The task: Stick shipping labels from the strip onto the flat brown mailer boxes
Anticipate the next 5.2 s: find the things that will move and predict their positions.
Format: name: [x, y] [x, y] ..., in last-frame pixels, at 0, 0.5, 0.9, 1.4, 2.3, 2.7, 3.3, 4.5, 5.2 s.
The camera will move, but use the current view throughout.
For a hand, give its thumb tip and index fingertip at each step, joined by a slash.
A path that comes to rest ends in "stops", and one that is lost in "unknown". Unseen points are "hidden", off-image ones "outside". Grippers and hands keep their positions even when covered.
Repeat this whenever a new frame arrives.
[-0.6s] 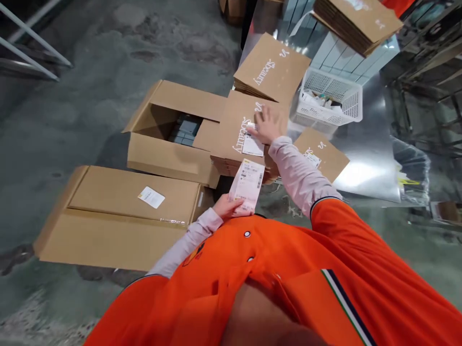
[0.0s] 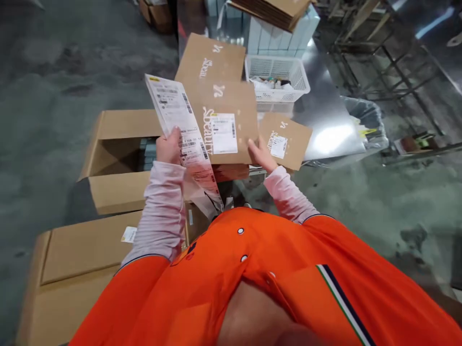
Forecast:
strip of shipping labels: [182, 135] [237, 158] [219, 171] [217, 173] [192, 150] [225, 152] [222, 177] hidden [227, 172]
flat brown Sbeauty mailer box: [222, 121] [286, 140] [286, 140] [286, 140] [286, 140] hidden hidden hidden hidden
flat brown Sbeauty mailer box: hidden [204, 134] [204, 134] [204, 134] [228, 115] [286, 137] [286, 137] [286, 137] hidden
flat brown Sbeauty mailer box: hidden hidden hidden hidden hidden [202, 137] [202, 137] [221, 115] [285, 139]
left hand: [182, 123]/[185, 130] [233, 166]/[230, 159] [212, 158]/[209, 171] [225, 193]/[223, 188] [186, 134]/[185, 135] [230, 173]/[225, 160] [215, 166]/[212, 179] unknown
right hand: [249, 138]/[249, 130] [241, 156]/[237, 146] [213, 159]/[215, 158] [208, 126]/[214, 113] [261, 143]/[262, 132] [258, 161]/[255, 150] [214, 162]/[215, 162] [252, 139]/[254, 130] [224, 174]/[224, 164]

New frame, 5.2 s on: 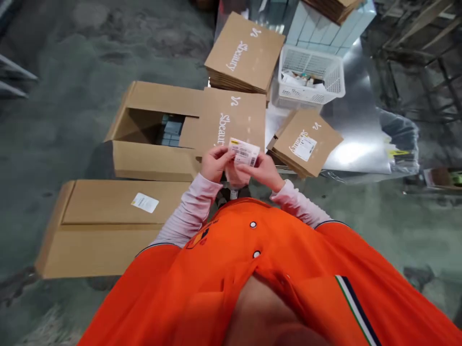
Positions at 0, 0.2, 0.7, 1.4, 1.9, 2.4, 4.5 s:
strip of shipping labels: [241, 161] [237, 162] [229, 162] [206, 143] [209, 104] [242, 160] [257, 153]
flat brown Sbeauty mailer box: [232, 122] [232, 122] [232, 122] [232, 122] [294, 97] [308, 141] hidden
left hand: [238, 154]/[235, 149] [235, 150]/[230, 159] [235, 159]/[232, 157] [199, 139]/[201, 141] [214, 115]/[213, 115] [242, 160]/[240, 154] [253, 159]/[250, 155]
right hand: [238, 163]/[240, 154] [238, 149]/[239, 146] [227, 132]/[231, 130] [239, 157]/[235, 153] [313, 137]/[318, 127] [243, 161]/[242, 155] unknown

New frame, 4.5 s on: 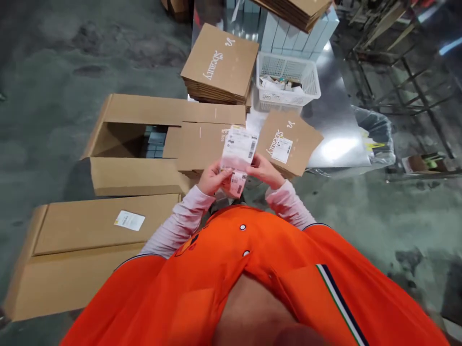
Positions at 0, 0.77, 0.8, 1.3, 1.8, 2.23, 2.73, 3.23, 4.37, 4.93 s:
strip of shipping labels: [237, 160] [215, 174] [214, 174] [186, 182] [193, 130] [238, 160] [214, 177] [206, 176] [190, 158] [227, 159]
flat brown mailer box with small text: [209, 136] [209, 136] [209, 136] [209, 136] [258, 141] [288, 144] [288, 144] [288, 144] [288, 144] hidden
flat brown mailer box with small text: hidden hidden hidden hidden hidden [208, 137] [208, 137] [208, 137] [217, 138] [287, 142]
left hand: [233, 167]/[231, 162] [219, 173]/[218, 168] [218, 176]/[218, 172] [175, 164]/[177, 164] [193, 133]/[194, 132] [229, 174]/[226, 161] [209, 159]/[204, 175] [206, 163]/[197, 174] [187, 139]/[186, 142] [225, 170]/[225, 168]

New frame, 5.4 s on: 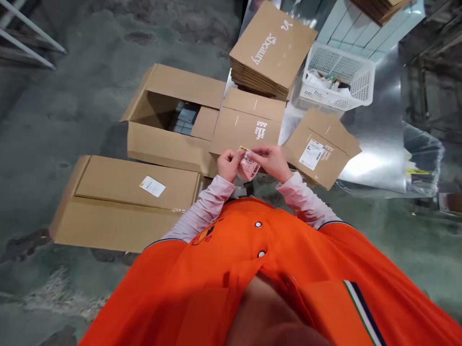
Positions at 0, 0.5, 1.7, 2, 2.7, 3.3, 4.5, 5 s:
strip of shipping labels: [248, 165] [235, 166] [225, 139] [222, 131] [248, 156] [239, 163] [219, 127] [263, 139]
flat brown mailer box with small text: [248, 124] [248, 124] [248, 124] [253, 123] [319, 146] [319, 146] [319, 146] hidden
flat brown mailer box with small text: hidden hidden hidden hidden [247, 123] [247, 123] [250, 125] [325, 146]
left hand: [246, 149]/[236, 162] [229, 151]/[228, 155] unknown
right hand: [247, 154]/[248, 154] [232, 154]/[236, 152] [255, 155]/[255, 150] [274, 146]/[278, 143] [251, 162]/[250, 158] [240, 144]/[246, 143] [270, 145]/[277, 142] [291, 166]/[298, 154]

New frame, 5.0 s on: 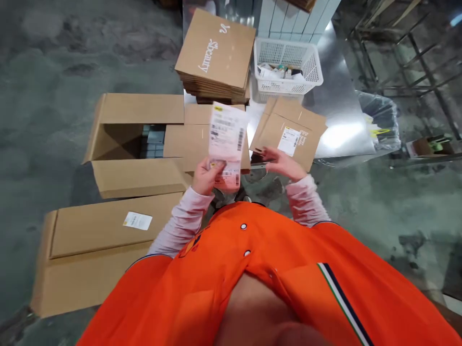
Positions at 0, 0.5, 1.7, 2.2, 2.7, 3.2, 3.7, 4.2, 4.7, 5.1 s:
strip of shipping labels: [226, 146] [219, 176] hidden hidden hidden [241, 176] [223, 178] [204, 184] [190, 148] [222, 141]
flat brown mailer box with small text: [204, 136] [204, 136] [216, 137] [263, 130] [307, 124] [302, 125] [302, 125] [302, 125] [302, 125] hidden
flat brown mailer box with small text: hidden hidden hidden [214, 135] [214, 135] [214, 135] [214, 135] [214, 135] [218, 137] [250, 133]
left hand: [224, 162]/[222, 158] [215, 163]/[214, 172] unknown
right hand: [263, 162]/[268, 148] [215, 164]/[218, 164] [234, 150]/[243, 143] unknown

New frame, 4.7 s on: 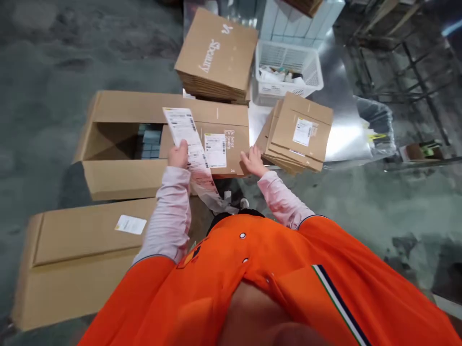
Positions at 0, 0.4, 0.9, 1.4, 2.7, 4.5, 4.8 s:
strip of shipping labels: [189, 149] [225, 144] [225, 178] [219, 177] [213, 153] [191, 144] [199, 137]
flat brown mailer box with small text: [218, 137] [252, 134] [300, 130] [300, 130] hidden hidden hidden
flat brown mailer box with small text: hidden [216, 137] [216, 137] [216, 137] hidden [298, 130] [298, 130]
flat brown mailer box with small text: hidden hidden hidden hidden [233, 143] [221, 141] [258, 121]
left hand: [188, 136]/[194, 142] [229, 150]/[222, 146] [223, 167]/[220, 175] [225, 190]/[223, 187] [217, 160]/[212, 156] [189, 142]/[191, 144] [203, 140]/[207, 138]

